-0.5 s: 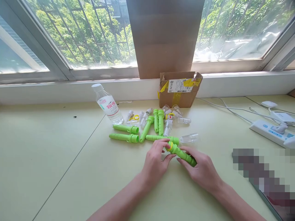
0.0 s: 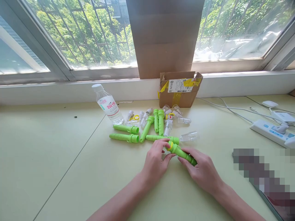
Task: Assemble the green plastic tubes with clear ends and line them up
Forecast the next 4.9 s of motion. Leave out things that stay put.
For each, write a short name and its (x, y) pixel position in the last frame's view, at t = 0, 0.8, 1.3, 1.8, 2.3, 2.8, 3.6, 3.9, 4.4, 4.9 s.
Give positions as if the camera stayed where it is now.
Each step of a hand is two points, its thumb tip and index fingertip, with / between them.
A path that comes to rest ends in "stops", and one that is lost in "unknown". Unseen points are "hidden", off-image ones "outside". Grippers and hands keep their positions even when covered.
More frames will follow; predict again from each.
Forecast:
right hand: (182, 158)/(180, 153) (182, 158)/(179, 153) (183, 156)/(177, 149) (183, 157)/(179, 150) (182, 158)/(178, 154) (180, 158)/(178, 152) (181, 157)/(180, 165) (179, 162)/(178, 153) (179, 159)/(178, 157) (180, 158)/(177, 157)

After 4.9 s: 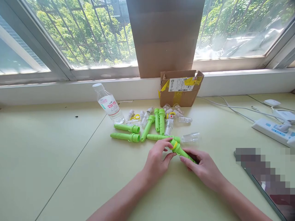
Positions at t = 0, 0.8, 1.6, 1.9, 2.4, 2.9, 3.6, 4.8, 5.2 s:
right hand: (182, 157)/(178, 156) (180, 160)/(180, 155) (179, 159)/(179, 156) (181, 157)/(180, 161) (180, 159)/(182, 156) (182, 155)/(179, 162) (181, 155)/(179, 158) (183, 154)/(181, 160) (181, 158)/(181, 157)

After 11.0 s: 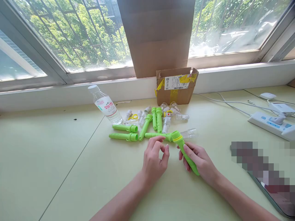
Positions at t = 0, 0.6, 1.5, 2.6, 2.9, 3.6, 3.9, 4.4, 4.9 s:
green plastic tube: (186, 153) (187, 151) (185, 150) (184, 149) (184, 149) (183, 150) (181, 151) (180, 152) (182, 153)
yellow plastic ring: (178, 139) (182, 136) (180, 136) (179, 137) (179, 137) (178, 140) (175, 144) (172, 147) (176, 150)
white light insert with red button: (129, 114) (129, 114) (129, 114) (131, 115) (131, 115) (153, 117) (162, 133) (160, 140) (163, 139)
left hand: (166, 148)/(165, 153) (164, 148)/(164, 153) (155, 126)/(145, 138) (133, 115)/(131, 121) (133, 115)/(131, 121) (152, 117)/(153, 117) (160, 134)/(162, 133) (160, 140)/(162, 140) (163, 142)/(167, 139)
right hand: (184, 147)/(181, 156) (187, 143)/(185, 153) (184, 144)/(183, 154) (184, 144)/(181, 152) (183, 145)/(182, 153) (181, 148)/(179, 152) (178, 155)/(176, 147) (178, 157)/(175, 148) (179, 158)/(176, 152)

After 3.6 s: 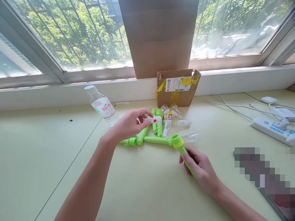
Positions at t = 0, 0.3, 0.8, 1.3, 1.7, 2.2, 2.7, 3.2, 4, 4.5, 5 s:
green plastic tube: (185, 156) (182, 157) (181, 159) (183, 160) (190, 161) (196, 163) (196, 163) (201, 163) (194, 160) (191, 165) (189, 164)
yellow plastic ring: (179, 145) (176, 149) (173, 153) (177, 156) (188, 158) (196, 160) (196, 160) (201, 160) (193, 155) (189, 157) (185, 159)
white light insert with red button: (153, 120) (163, 140) (160, 147) (164, 146) (181, 145) (194, 146) (193, 146) (202, 145) (188, 142) (183, 146) (178, 150)
clear plastic end cap: (190, 138) (190, 138) (190, 138) (190, 138) (190, 138) (193, 135) (195, 132) (187, 132) (164, 132) (181, 148) (176, 151)
left hand: (152, 121)/(153, 121) (161, 140)/(163, 138) (162, 147)/(163, 146) (164, 148)/(168, 145) (183, 150)/(186, 139) (188, 141)/(188, 132) (187, 137)/(184, 134) (203, 127)/(204, 129) (173, 135)/(164, 132) (198, 161)/(182, 158) (186, 133)/(170, 146)
right hand: (183, 154)/(181, 158) (180, 162)/(177, 153) (179, 164)/(176, 154) (180, 165)/(177, 158) (179, 162)/(189, 171) (183, 160)/(198, 170) (183, 159)/(197, 169) (186, 158)/(195, 168) (184, 159)/(197, 167) (185, 165)/(192, 171) (182, 165)/(185, 162)

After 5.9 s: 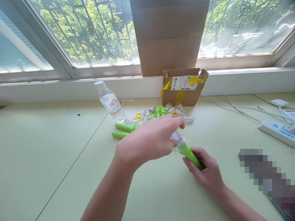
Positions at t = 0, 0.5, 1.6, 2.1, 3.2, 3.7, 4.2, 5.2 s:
green plastic tube: (193, 158) (192, 155) (191, 154) (191, 155) (193, 156) (195, 157) (193, 156) (197, 147)
yellow plastic ring: (187, 152) (186, 148) (185, 147) (185, 148) (186, 149) (189, 150) (187, 149) (193, 137)
white light insert with red button: (178, 139) (179, 136) (177, 136) (178, 137) (178, 138) (179, 139) (178, 140) (189, 127)
clear plastic end cap: (176, 136) (177, 134) (175, 132) (175, 133) (176, 133) (177, 134) (176, 135) (187, 121)
left hand: (178, 140)/(183, 134) (181, 138)/(180, 136) (176, 124)/(157, 132) (178, 127)/(169, 134) (180, 130)/(167, 135) (188, 128)/(170, 134) (183, 132)/(165, 138) (201, 112)/(191, 121)
right hand: (187, 160)/(187, 154) (189, 158)/(184, 153) (188, 156)/(183, 152) (188, 157)/(184, 153) (189, 158)/(185, 151) (188, 156)/(189, 150) (190, 159)/(186, 152) (192, 150)/(195, 144)

